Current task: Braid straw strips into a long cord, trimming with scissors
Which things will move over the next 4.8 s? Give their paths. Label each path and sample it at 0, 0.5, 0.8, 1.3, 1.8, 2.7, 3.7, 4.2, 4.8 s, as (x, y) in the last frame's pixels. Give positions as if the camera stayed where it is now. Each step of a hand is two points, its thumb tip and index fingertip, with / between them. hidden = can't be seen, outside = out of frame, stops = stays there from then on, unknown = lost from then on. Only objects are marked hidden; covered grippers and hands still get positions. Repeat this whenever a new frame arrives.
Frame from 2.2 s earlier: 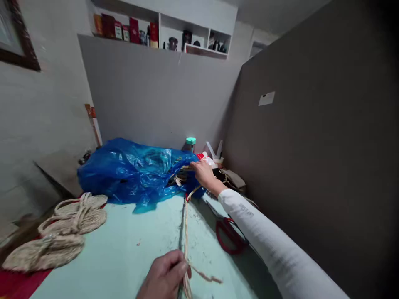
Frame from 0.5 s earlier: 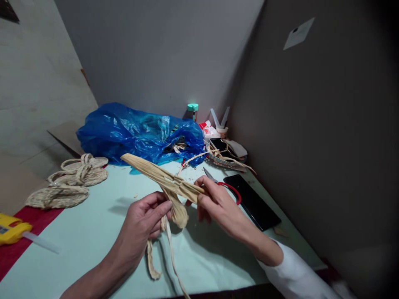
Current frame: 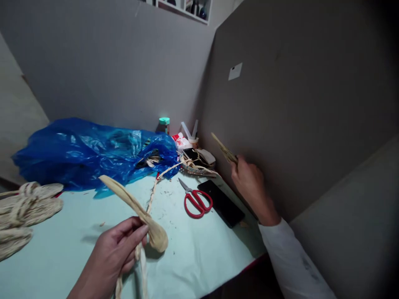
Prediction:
braided straw cord: (145, 211) (150, 206) (148, 208) (144, 252) (137, 253) (138, 258) (146, 214) (139, 260) (151, 219)
bundle of dried husks: (227, 151) (216, 163) (221, 172) stops
pale husk strip: (146, 221) (141, 214) (143, 214) (155, 216) (153, 218) (153, 229) (152, 238) (152, 238) (172, 216)
dried husk piece: hidden hidden hidden hidden hidden hidden (236, 149) (212, 178) hidden
right hand: (233, 165)/(233, 164) (222, 177)/(223, 180) (184, 184)/(182, 184) (154, 216)/(161, 217) (155, 221)/(162, 221) (149, 235)/(156, 234) (236, 159)/(237, 160) (144, 223)/(146, 231) (184, 183)/(185, 188)

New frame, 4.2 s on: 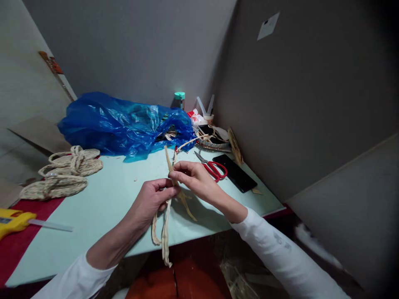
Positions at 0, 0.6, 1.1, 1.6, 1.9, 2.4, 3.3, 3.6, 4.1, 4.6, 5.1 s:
braided straw cord: (169, 202) (175, 176) (170, 175) (173, 173) (174, 174) (175, 171) (181, 173) (183, 172) (180, 173) (179, 175) (175, 173)
pale husk strip: (178, 188) (193, 174) (218, 195) (202, 206) (206, 206) (205, 201) (228, 200) (229, 201) hidden hidden hidden
left hand: (181, 190)/(178, 194) (184, 191)/(182, 197) (176, 183)/(172, 171) (177, 186)/(175, 186) (176, 183)/(175, 190) (179, 183)/(176, 186) (189, 188)/(180, 192) (191, 188)/(184, 195) (187, 194)/(188, 195) (185, 191)/(184, 191) (179, 193)/(175, 188)
right hand: (172, 175)/(173, 182) (205, 146)/(205, 152) (205, 172)/(202, 177) (180, 189)/(177, 192) (182, 195)/(179, 199) (179, 187)/(177, 198) (190, 187)/(189, 192) (190, 189)/(189, 193) (188, 201)/(182, 198) (189, 193)/(188, 190) (172, 190)/(171, 197)

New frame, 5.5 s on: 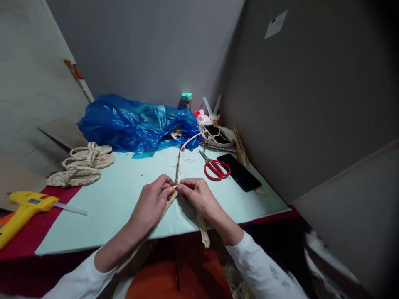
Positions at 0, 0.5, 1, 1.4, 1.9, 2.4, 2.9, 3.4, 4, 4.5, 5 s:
red-handled scissors: (214, 167) (214, 167) (214, 167) (214, 167) (214, 167) (214, 167) (214, 167) (209, 164) (201, 202) (193, 201) (206, 208)
left hand: (173, 186)/(174, 190) (179, 205)/(188, 203) (188, 184)/(186, 188) (186, 187)/(185, 191) (183, 188)/(182, 192) (183, 187)/(185, 188) (184, 188)/(183, 188) (181, 186)/(184, 189) (178, 183)/(180, 186) (176, 188)/(180, 187) (179, 184)/(180, 189)
right hand: (177, 186)/(183, 198) (182, 183)/(176, 185) (182, 184)/(179, 189) (190, 189)/(189, 191) (180, 198)/(174, 196) (184, 199)/(171, 196) (187, 189)/(188, 189) (218, 167)/(217, 168) (197, 215)/(199, 193) (193, 205)/(194, 197) (205, 207)/(203, 205)

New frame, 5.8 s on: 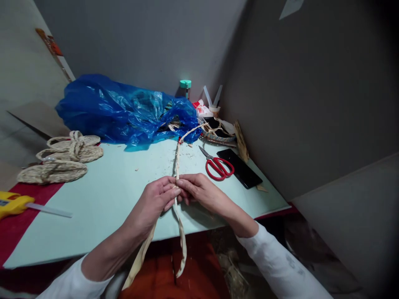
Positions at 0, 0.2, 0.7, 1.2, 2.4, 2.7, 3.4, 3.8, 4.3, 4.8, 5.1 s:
left hand: (184, 188)/(185, 188) (184, 188)/(186, 187) (179, 191)/(175, 191) (173, 190)/(173, 194) (192, 187)/(187, 193) (184, 191)/(179, 204) (180, 199)/(184, 204) (184, 188)/(187, 192) (186, 194)/(184, 189) (173, 194)/(175, 193) (175, 214)/(178, 220)
right hand: (176, 180)/(180, 198) (179, 184)/(176, 194) (180, 186)/(180, 196) (178, 185)/(175, 192) (185, 187)/(183, 195) (188, 192)/(188, 195) (188, 200)/(179, 204) (180, 210)/(178, 194) (179, 191)/(177, 196) (180, 191)/(179, 203) (182, 192)/(176, 203)

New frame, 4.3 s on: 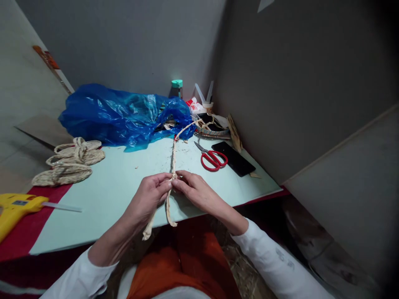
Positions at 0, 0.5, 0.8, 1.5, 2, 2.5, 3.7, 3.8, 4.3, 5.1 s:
left hand: (181, 183)/(180, 180) (169, 184)/(172, 184) (172, 201)/(176, 207) (177, 194)/(179, 193) (177, 216)/(181, 199) (183, 184)/(176, 169) (184, 181)/(181, 183) (186, 182)/(181, 185) (183, 182)/(179, 182) (179, 186)/(179, 185)
right hand: (175, 181)/(174, 186) (176, 182)/(176, 192) (178, 182)/(173, 192) (177, 183)/(178, 194) (175, 184)/(172, 190) (182, 182)/(172, 179) (186, 185)/(185, 191) (187, 185)/(188, 191) (181, 204)/(177, 194) (179, 180)/(181, 195)

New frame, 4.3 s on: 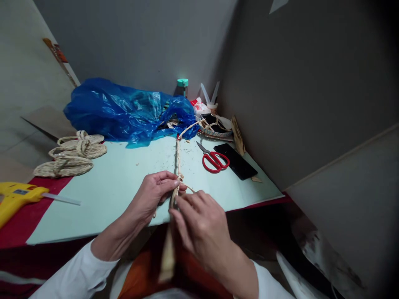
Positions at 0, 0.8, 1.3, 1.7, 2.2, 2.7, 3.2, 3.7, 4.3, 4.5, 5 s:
left hand: (182, 181)/(178, 181) (178, 185)/(178, 184) (183, 195)/(184, 195) (178, 182)/(176, 178) (185, 185)/(182, 185) (184, 188)/(183, 190) (181, 186)/(183, 183) (175, 189)/(173, 199) (183, 202)/(183, 208) (179, 185)/(181, 188) (181, 182)/(182, 186)
right hand: (179, 204)/(175, 193) (178, 179)/(179, 194) (181, 179)/(177, 191) (181, 182)/(178, 192) (188, 188)/(186, 182) (185, 212)/(176, 209) (181, 185)/(180, 186) (180, 185)/(176, 193) (180, 183)/(174, 190) (182, 184)/(172, 189) (183, 199)/(178, 204)

